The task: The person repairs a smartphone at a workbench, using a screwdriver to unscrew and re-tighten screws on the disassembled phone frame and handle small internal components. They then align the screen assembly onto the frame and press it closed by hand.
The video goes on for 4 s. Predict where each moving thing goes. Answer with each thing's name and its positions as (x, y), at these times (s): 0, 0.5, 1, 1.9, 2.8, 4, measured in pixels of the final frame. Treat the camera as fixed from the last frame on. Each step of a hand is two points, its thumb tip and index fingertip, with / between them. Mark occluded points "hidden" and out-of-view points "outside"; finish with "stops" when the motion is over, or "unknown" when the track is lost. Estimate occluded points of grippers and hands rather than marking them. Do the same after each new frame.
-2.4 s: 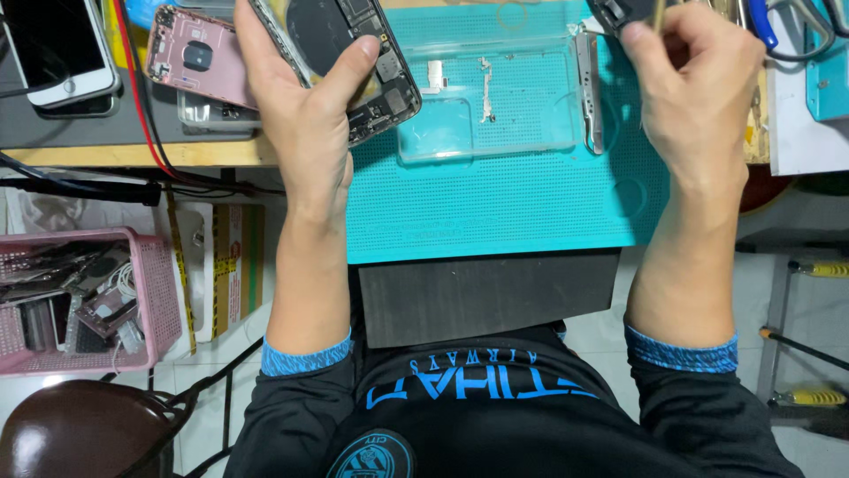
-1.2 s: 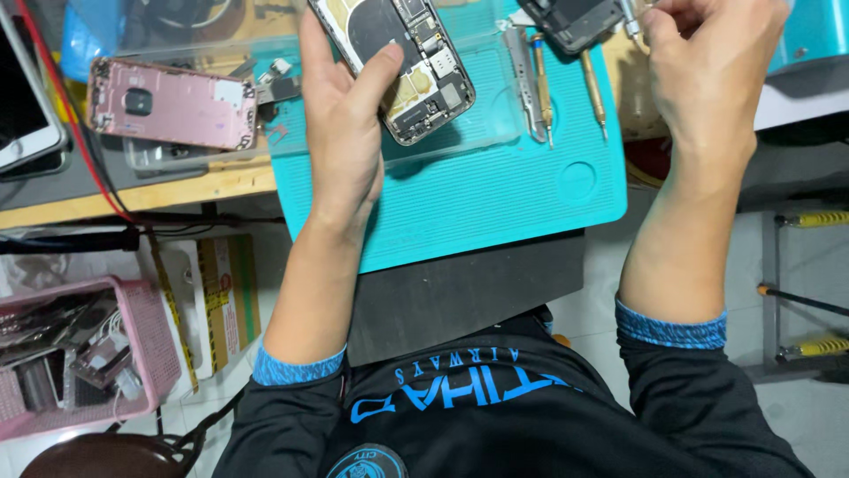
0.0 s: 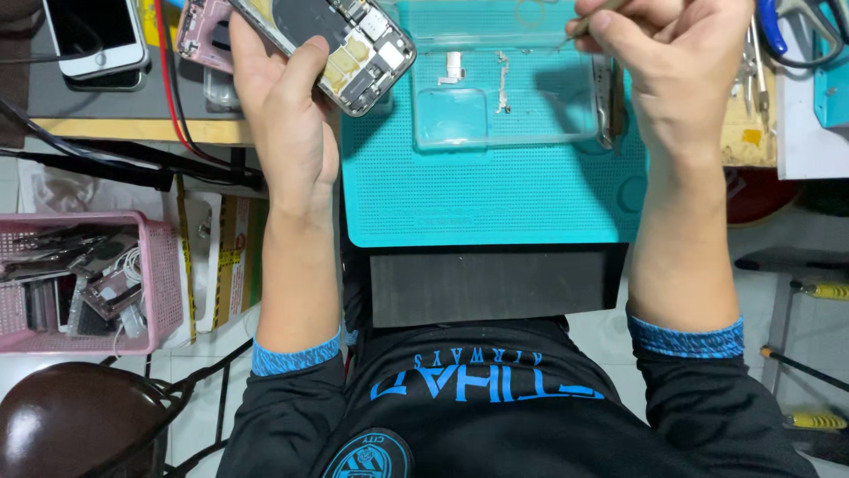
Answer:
opened smartphone frame: (332, 37) (370, 51) (388, 50) (456, 38) (493, 13) (484, 19)
olive-gold screwdriver with black cap: (604, 13) (599, 16) (596, 15) (628, 26) (650, 20) (632, 38)
left hand: (320, 41)/outside (372, 49)/outside (383, 50)/(388, 9) (501, 80)/(494, 43) (531, 61)/(528, 43) (520, 73)/(515, 57)
right hand: (607, 9)/outside (575, 27)/(580, 15) (565, 31)/(571, 18) (595, 39)/(615, 7) (614, 34)/(634, 14) (596, 47)/(620, 16)

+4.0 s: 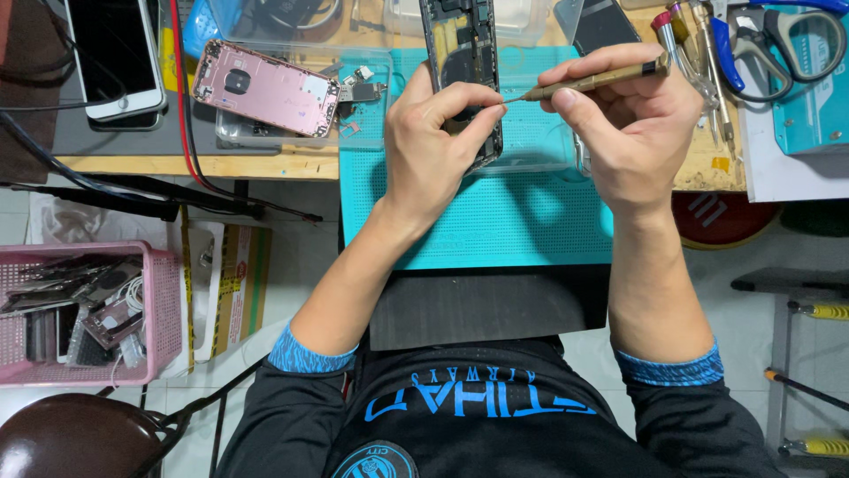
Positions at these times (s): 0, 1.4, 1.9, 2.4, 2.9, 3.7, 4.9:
opened smartphone frame: (464, 66) (459, 64) (484, 74) (445, 84) (438, 87) (357, 84) (388, 85)
olive-gold screwdriver with black cap: (593, 81) (660, 55) (663, 61) (598, 84) (598, 92) (644, 49) (569, 84)
left hand: (499, 111)/(493, 97) (493, 91)/(485, 79) (498, 99)/(501, 40) (462, 101)/(380, 18) (453, 94)/(361, 16) (386, 81)/(366, 54) (399, 83)/(396, 69)
right hand: (562, 89)/(580, 63) (632, 48)/(657, 33) (634, 62)/(662, 48) (565, 85)/(646, 52) (561, 96)/(652, 47) (616, 65)/(648, 38) (559, 90)/(565, 81)

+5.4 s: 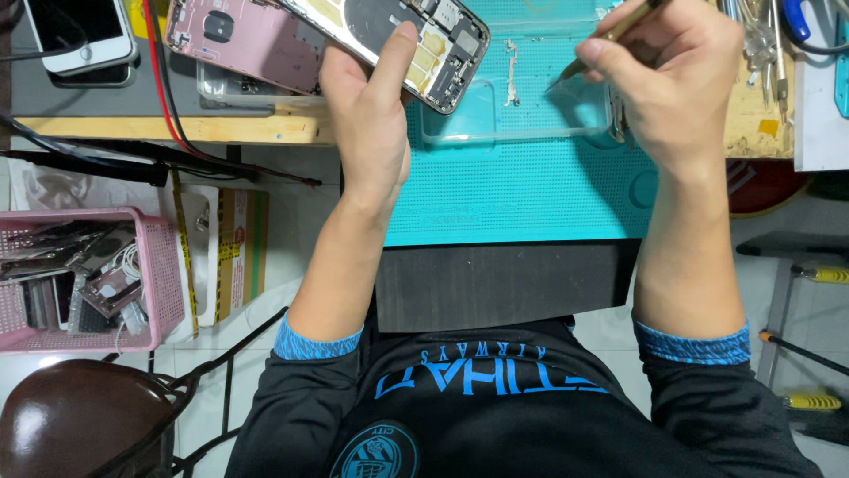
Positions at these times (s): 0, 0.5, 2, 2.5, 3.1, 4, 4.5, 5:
opened smartphone frame: (391, 29) (405, 51) (461, 32) (462, 33) (461, 45) (464, 45) (458, 45) (474, 52)
olive-gold screwdriver with black cap: (613, 35) (609, 38) (657, 31) (654, 36) (633, 34) (631, 33) (623, 23) (624, 21)
left hand: (402, 38)/(396, 18) (410, 46)/outside (530, 88)/(521, 73) (528, 90)/(522, 75) (493, 82)/(459, 1) (496, 86)/outside (488, 85)/outside (495, 90)/outside
right hand: (592, 38)/(598, 35) (581, 42)/(596, 32) (630, 33)/(660, 3) (622, 39)/(647, 22) (592, 30)/(622, 4) (579, 34)/outside (591, 25)/outside (604, 30)/outside

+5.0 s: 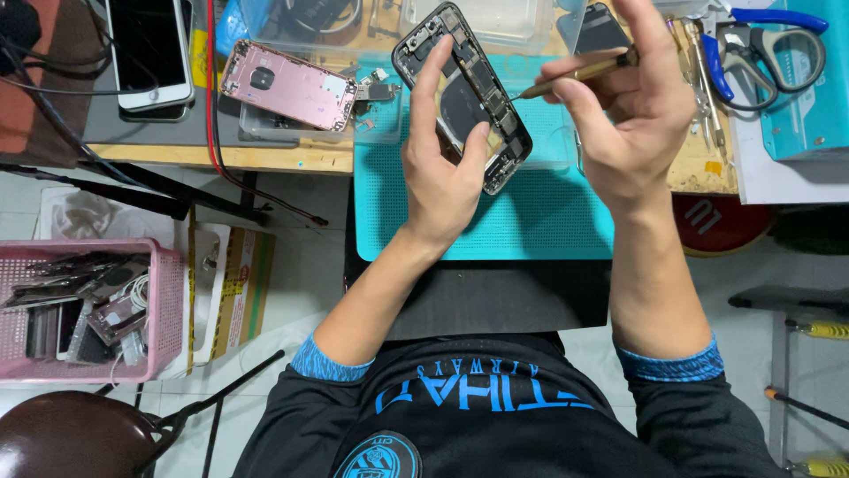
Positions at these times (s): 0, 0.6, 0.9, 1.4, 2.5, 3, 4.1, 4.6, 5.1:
opened smartphone frame: (464, 97) (457, 99) (457, 97) (464, 109) (486, 139) (492, 145) (363, 102) (370, 117) (356, 128)
olive-gold screwdriver with black cap: (577, 76) (570, 75) (570, 79) (587, 73) (573, 95) (573, 90) (544, 93) (475, 109) (470, 119)
left hand: (482, 127)/(443, 57) (475, 125)/(430, 52) (471, 123)/(415, 46) (469, 135)/(387, 34) (505, 142)/(470, 90) (509, 150)/(480, 94) (324, 81)/(382, 61) (379, 107)/(393, 87) (368, 122)/(307, 61)
right hand: (564, 83)/(620, 6) (553, 83)/(602, 6) (551, 87)/(621, 6) (554, 95)/(559, 55) (518, 118)/(536, 80) (529, 93)/(537, 79) (543, 102)/(545, 84) (466, 121)/(470, 91) (463, 128)/(468, 109)

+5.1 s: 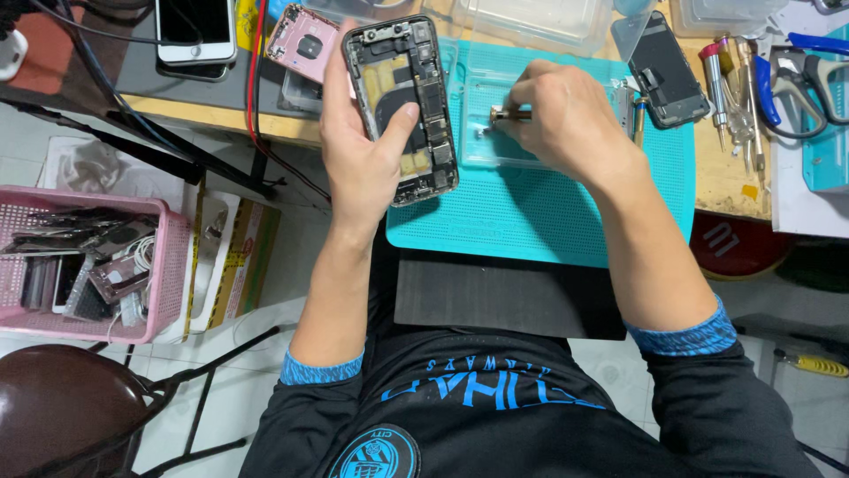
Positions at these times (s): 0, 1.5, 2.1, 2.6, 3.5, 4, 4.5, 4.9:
opened smartphone frame: (402, 110) (521, 106) (523, 118) (501, 121) (493, 2) (499, 21) stops
olive-gold screwdriver with black cap: (512, 116) (612, 124) (637, 108) (624, 75) (655, 68) (614, 104) stops
small metal cover plate: hidden (557, 94) (561, 98) (560, 90) (582, 54) (549, 91) (548, 91) (556, 93)
left hand: (414, 105)/(363, 35) (540, 94)/(546, 89) (543, 114)/(547, 96) (512, 116)/(538, 5) (499, 53)/(527, 56) (501, 72)/(529, 65) (501, 72)/(526, 54) (503, 73)/(527, 54)
right hand: (503, 124)/(511, 105) (567, 113)/(584, 92) (583, 104)/(590, 92) (580, 93)/(579, 88) (599, 65)/(605, 65) (578, 96)/(579, 92) (575, 95)/(577, 91) (584, 93)/(585, 94)

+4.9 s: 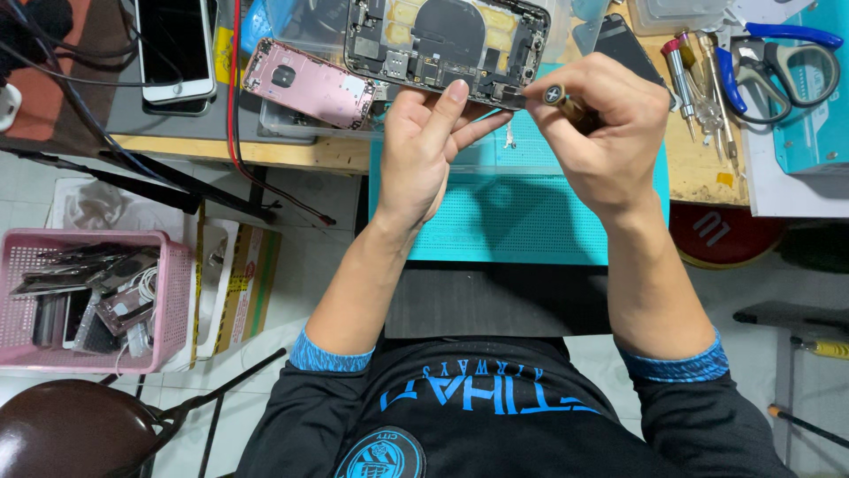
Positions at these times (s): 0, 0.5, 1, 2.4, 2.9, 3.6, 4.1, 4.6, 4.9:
opened smartphone frame: (447, 40) (442, 41) (439, 39) (439, 46) (440, 46) (437, 51) stops
olive-gold screwdriver with black cap: (568, 106) (562, 106) (561, 103) (568, 92) (565, 87) (559, 93) (563, 85) (560, 91) (558, 95)
left hand: (457, 85)/(480, 64) (453, 88)/(474, 66) (451, 89)/(472, 66) (454, 95)/(471, 70) (453, 95)/(472, 69) (452, 99)/(468, 74) stops

